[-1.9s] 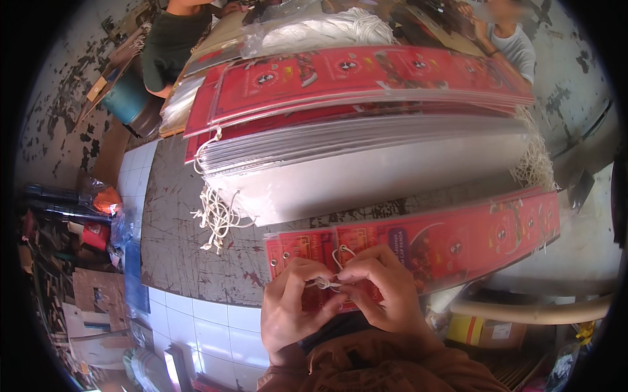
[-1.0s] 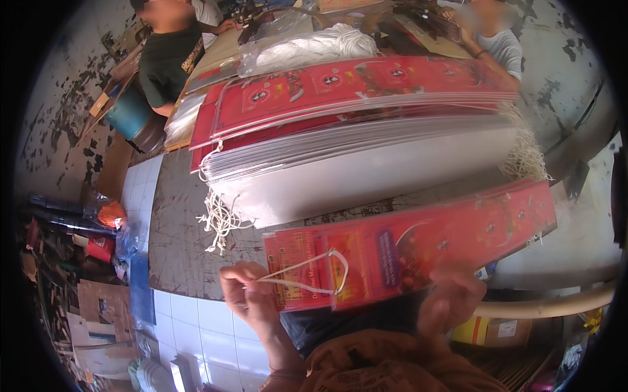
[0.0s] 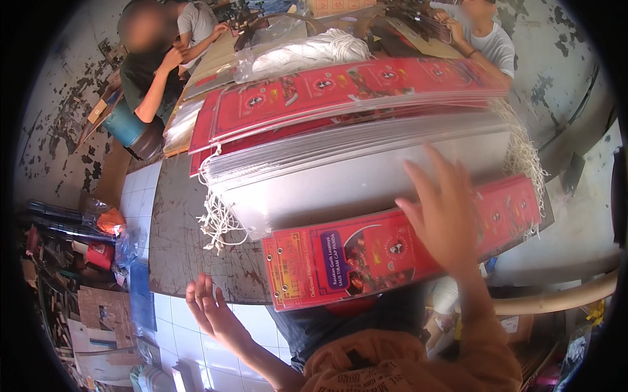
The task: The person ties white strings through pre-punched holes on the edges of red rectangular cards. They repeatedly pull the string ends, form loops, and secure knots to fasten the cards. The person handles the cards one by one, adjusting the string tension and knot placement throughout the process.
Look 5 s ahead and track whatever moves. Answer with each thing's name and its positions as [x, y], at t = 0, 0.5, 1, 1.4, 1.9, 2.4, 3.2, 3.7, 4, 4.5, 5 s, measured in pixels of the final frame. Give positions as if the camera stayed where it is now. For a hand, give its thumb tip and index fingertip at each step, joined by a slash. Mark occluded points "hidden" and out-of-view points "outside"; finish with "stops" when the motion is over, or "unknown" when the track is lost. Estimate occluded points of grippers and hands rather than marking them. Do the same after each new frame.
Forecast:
long red card with beige back: [402, 247] [402, 247] [402, 247] [402, 247] [402, 247] [402, 247] [402, 247] [404, 249] [400, 250] [395, 263] [404, 260]
white string: hidden hidden hidden hidden hidden hidden hidden [532, 237] [532, 246] [531, 231] [383, 261]
left hand: [200, 298]/[194, 283] [295, 319]/[292, 306] [286, 327]/[290, 310] [291, 330]/[271, 305] [234, 308]/[224, 290] [201, 306]/[195, 295] [256, 311]/[264, 302] [299, 296]/[270, 282] [285, 294]/[258, 273] [270, 310]/[257, 286] [276, 313]/[269, 301]
right hand: [407, 205]/[416, 169] [365, 317]/[400, 290] [396, 303]/[441, 280] [506, 236]/[517, 225] [532, 218]/[536, 213] [543, 221]/[546, 213] [539, 247]/[538, 243] [534, 245]/[533, 241] [535, 255]/[532, 253] [534, 247]/[528, 232] [379, 275]/[389, 262]

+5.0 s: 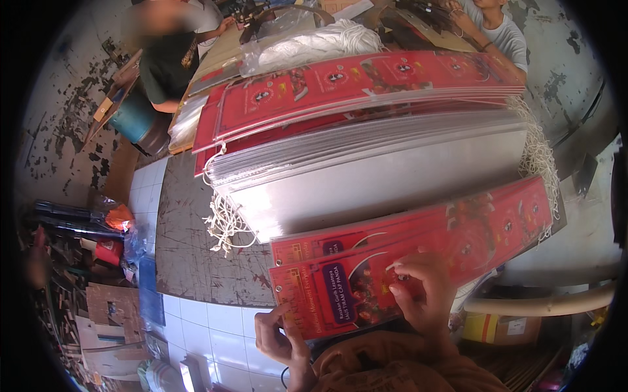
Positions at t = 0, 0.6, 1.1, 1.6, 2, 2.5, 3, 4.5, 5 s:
long red card with beige back: [417, 265] [430, 261] [429, 262] [431, 262] [430, 262] [432, 270] [426, 269] [435, 272] [436, 274]
white string: [395, 267] [362, 295] [327, 323] [320, 328] [315, 334] [315, 345] [297, 335] [409, 313] [376, 355]
left hand: [284, 319]/[276, 306] [301, 323]/[304, 297] [293, 320]/[313, 317] [302, 323]/[315, 320] [307, 327]/[313, 322] [306, 340]/[307, 335] [257, 325]/[262, 325] [323, 324]/[315, 301] [303, 325]/[315, 307]
right hand: [391, 281]/[402, 268] [383, 298]/[377, 286] [340, 331]/[334, 315] [332, 333]/[329, 320] [331, 341]/[322, 320] [338, 353]/[320, 335] [337, 349]/[326, 333] [516, 237]/[511, 265] [369, 315]/[371, 299]

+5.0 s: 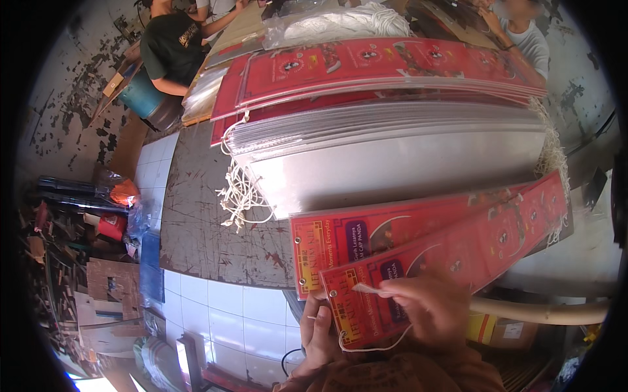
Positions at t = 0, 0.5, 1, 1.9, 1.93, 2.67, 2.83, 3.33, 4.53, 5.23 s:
long red card with beige back: [453, 265] [455, 270] [456, 271] [448, 260] [448, 260] [443, 254] [434, 256] [440, 248] stops
white string: [392, 343] [361, 355] [361, 361] [333, 297] [333, 297] [320, 284] [315, 284] [263, 287] [322, 308] [323, 307]
left hand: [318, 308]/[330, 290] [330, 306]/[333, 293] [332, 311]/[333, 298] [260, 317]/[272, 314] [257, 317]/[270, 315] [246, 301]/[250, 297] [233, 300]/[237, 295] [189, 315]/[191, 308] [321, 357]/[334, 341] [347, 376]/[366, 359]
right hand: [391, 300]/[395, 283] [370, 320]/[359, 295] [349, 321]/[347, 298] [348, 332]/[335, 297] [349, 331]/[335, 297] [358, 317]/[357, 283] [366, 319]/[367, 280] [375, 305]/[385, 264] [356, 346]/[350, 337] [343, 361]/[345, 341]

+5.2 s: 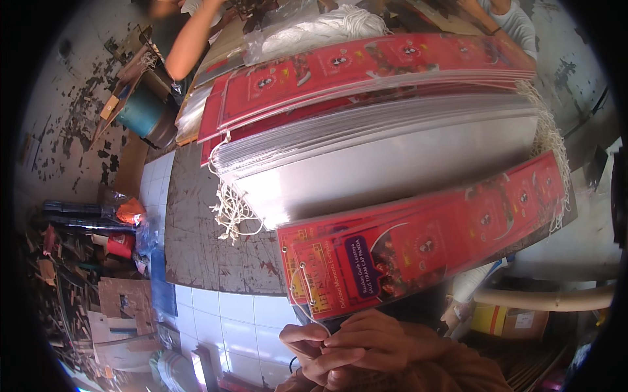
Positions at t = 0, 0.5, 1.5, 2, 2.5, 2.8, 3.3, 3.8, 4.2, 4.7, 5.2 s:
white string: [310, 312] [312, 319] [309, 290] [308, 288] [308, 284] [308, 284] [307, 286] [311, 293] [309, 293] stops
left hand: [336, 377]/[356, 361] [323, 387]/[332, 363] [313, 327]/[308, 325] [316, 319]/[312, 319] [323, 316]/[315, 319] [315, 312]/[309, 312] [310, 321]/[289, 314] [325, 321]/[311, 316] [308, 307]/[297, 308] [291, 311]/[278, 303] [302, 322]/[289, 318]
right hand: [330, 362]/[331, 344] [331, 365]/[330, 359] [319, 342]/[312, 327] [319, 322]/[316, 313] [319, 321]/[315, 308] [317, 323]/[310, 308] [322, 329]/[314, 318] [322, 321]/[319, 312] [321, 314]/[305, 304] [324, 306]/[311, 299] [321, 316]/[307, 309]

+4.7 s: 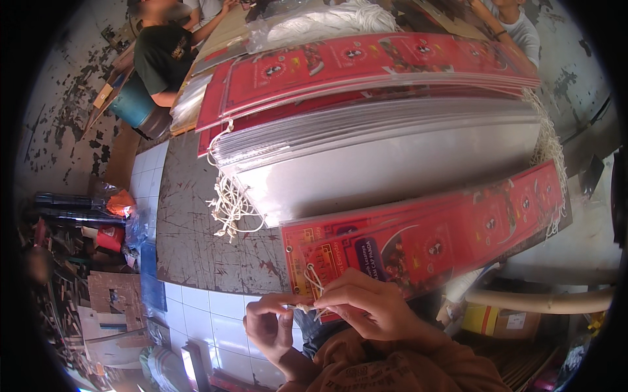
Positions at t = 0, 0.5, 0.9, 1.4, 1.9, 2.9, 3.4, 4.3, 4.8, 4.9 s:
long red card with beige back: [435, 249] [436, 248] [448, 260] [424, 229] [391, 185] [405, 169] stops
white string: [312, 294] [313, 289] [281, 313] [244, 281] [258, 246] stops
white string: hidden hidden hidden hidden hidden hidden [545, 231] [532, 227] [427, 208] [429, 208]
left hand: [295, 314]/[281, 305] [306, 325]/[292, 321] [239, 325]/[233, 318] [202, 317]/[203, 306] [213, 307]/[218, 297] [240, 284]/[249, 280] [238, 289]/[250, 290] [335, 307]/[329, 296] [386, 287]/[383, 274] [385, 283]/[381, 272]
right hand: [329, 309]/[318, 302] [327, 318]/[313, 312] [370, 333]/[373, 306] [427, 246]/[440, 225] [418, 184]/[403, 133] [545, 247]/[550, 245] [542, 244]/[543, 242] [505, 253]/[499, 247] [390, 291]/[396, 287] [391, 286]/[398, 281]

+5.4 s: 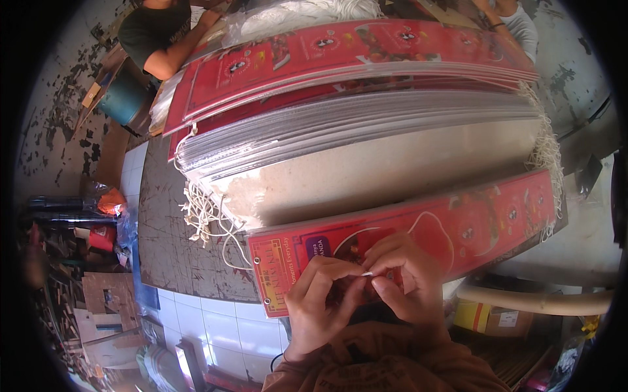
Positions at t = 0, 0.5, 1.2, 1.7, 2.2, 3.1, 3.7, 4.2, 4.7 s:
left hand: [362, 276]/[356, 266] [360, 276]/[352, 263] [355, 276]/[345, 266] [351, 274]/[343, 265] [355, 274]/[343, 267] [349, 271]/[341, 264] stops
right hand: [368, 282]/[374, 272] [365, 278]/[367, 265] [369, 277]/[364, 263] stops

